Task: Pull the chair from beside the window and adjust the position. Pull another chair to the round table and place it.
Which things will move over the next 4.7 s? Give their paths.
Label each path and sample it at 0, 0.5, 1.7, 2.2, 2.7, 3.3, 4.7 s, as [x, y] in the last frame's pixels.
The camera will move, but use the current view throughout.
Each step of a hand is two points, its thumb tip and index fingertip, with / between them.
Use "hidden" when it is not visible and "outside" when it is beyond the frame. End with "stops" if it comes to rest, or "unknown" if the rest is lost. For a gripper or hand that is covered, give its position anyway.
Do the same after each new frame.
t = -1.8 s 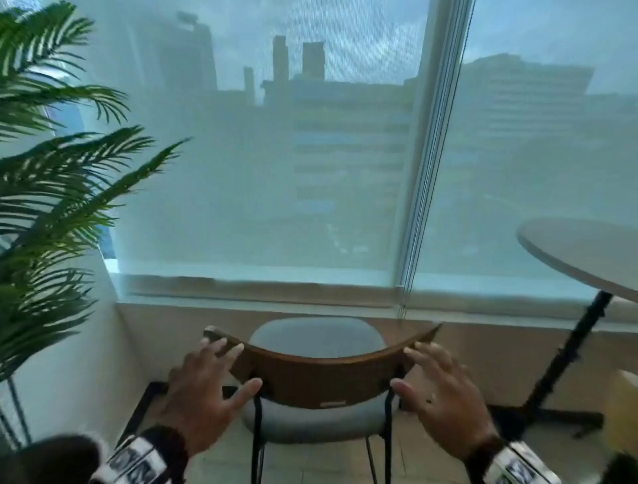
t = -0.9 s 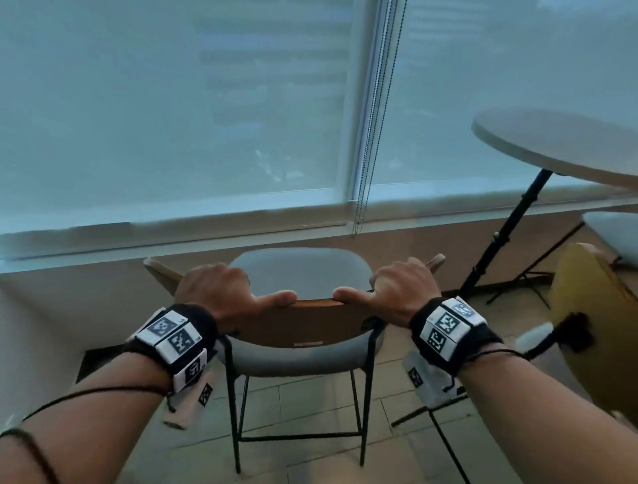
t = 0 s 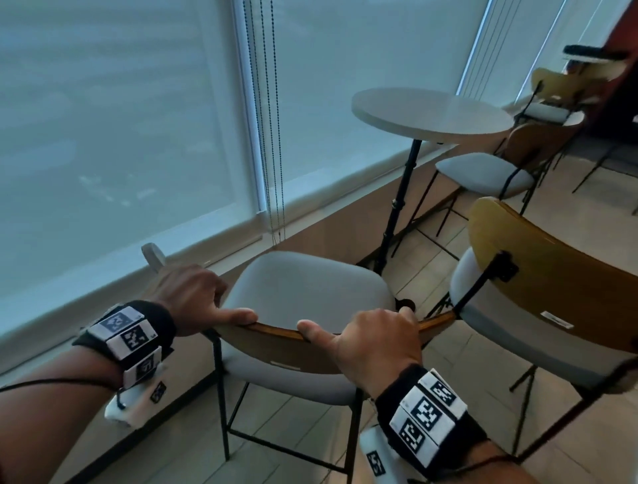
wood-backed chair with gray seat: [304, 329] [285, 302] stops
wood-backed chair with gray seat: [543, 304] [543, 304] [543, 304] [543, 304] [543, 304] [621, 303] outside
left hand: [255, 321]/[205, 313] [194, 261]/[186, 252] [175, 272]/[180, 266] unknown
right hand: [299, 329]/[361, 357] [221, 275]/[274, 322] [236, 294]/[269, 274] unknown

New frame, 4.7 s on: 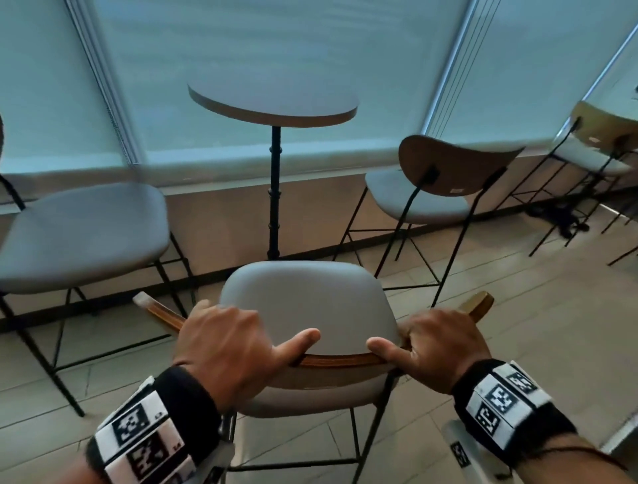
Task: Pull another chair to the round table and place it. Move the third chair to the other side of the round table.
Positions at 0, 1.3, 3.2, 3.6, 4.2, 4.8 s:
wood-backed chair with gray seat: [307, 344] [342, 296] stops
wood-backed chair with gray seat: [424, 195] [424, 195] [424, 195] [424, 195] [424, 195] [411, 205]
left hand: [319, 341]/[249, 366] [406, 259]/[355, 291] unknown
right hand: [373, 345]/[407, 353] [437, 257]/[447, 266] unknown

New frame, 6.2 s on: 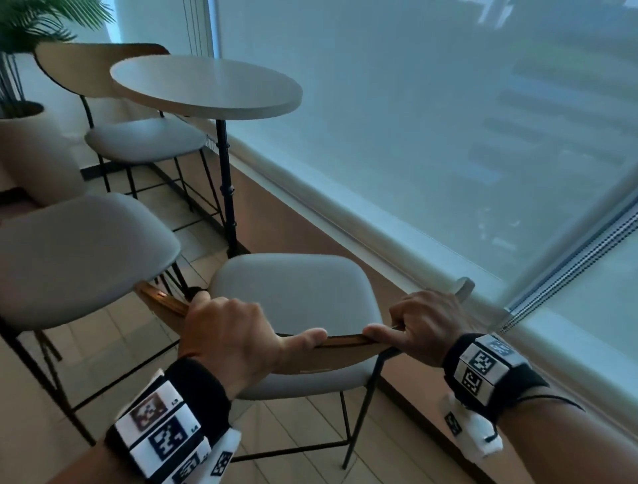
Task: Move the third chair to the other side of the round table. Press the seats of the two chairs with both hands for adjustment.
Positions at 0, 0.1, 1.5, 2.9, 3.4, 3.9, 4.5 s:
wood-backed chair with gray seat: [80, 257] [80, 257] [80, 257] [80, 257] [80, 257] [80, 257] [66, 261]
wood-backed chair with gray seat: [297, 324] [297, 317] [338, 300] [337, 299] [337, 299] [337, 299] [325, 301]
left hand: [327, 337]/[245, 352] [337, 323]/[257, 346] [456, 272]/[403, 317] unknown
right hand: [367, 331]/[407, 335] [373, 316]/[407, 320] [457, 247]/[473, 243] unknown

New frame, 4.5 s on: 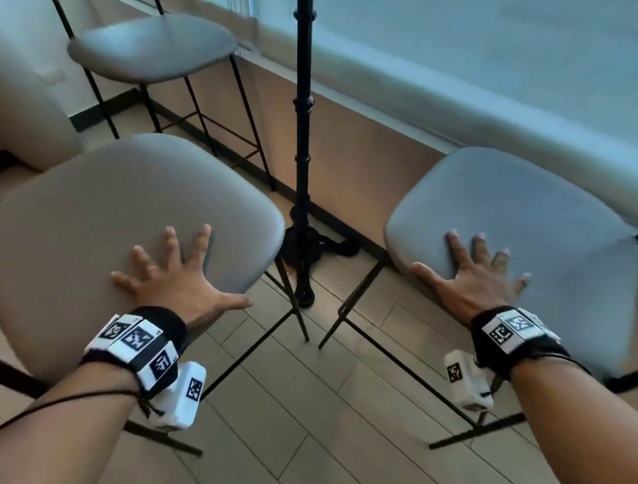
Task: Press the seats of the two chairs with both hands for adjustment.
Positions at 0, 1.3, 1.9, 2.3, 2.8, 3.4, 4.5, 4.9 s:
wood-backed chair with gray seat: [518, 254] [484, 233] [481, 231] [477, 231] [478, 232] [456, 213] stops
left hand: [255, 295]/[203, 224] [236, 291]/[187, 226] [239, 286]/[190, 223] stops
right hand: [417, 264]/[450, 232] [379, 244]/[417, 214] [377, 242]/[415, 213] stops

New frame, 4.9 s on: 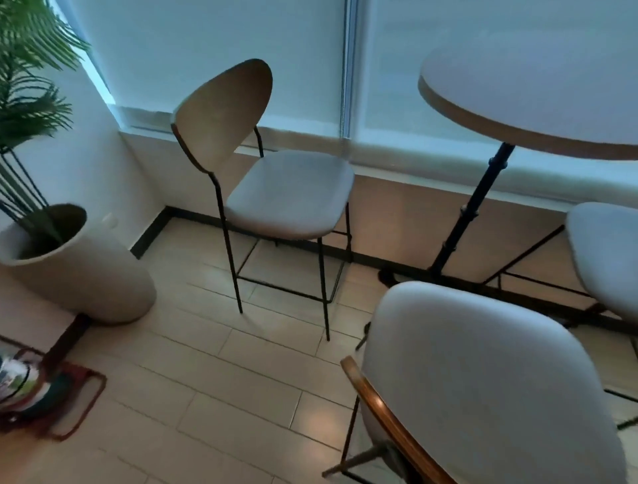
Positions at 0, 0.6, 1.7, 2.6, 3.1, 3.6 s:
wood-backed chair with gray seat: [287, 194] [287, 194] [307, 199] [315, 201] stops
wood-backed chair with gray seat: [483, 389] [483, 389] [465, 390] [463, 386] stops

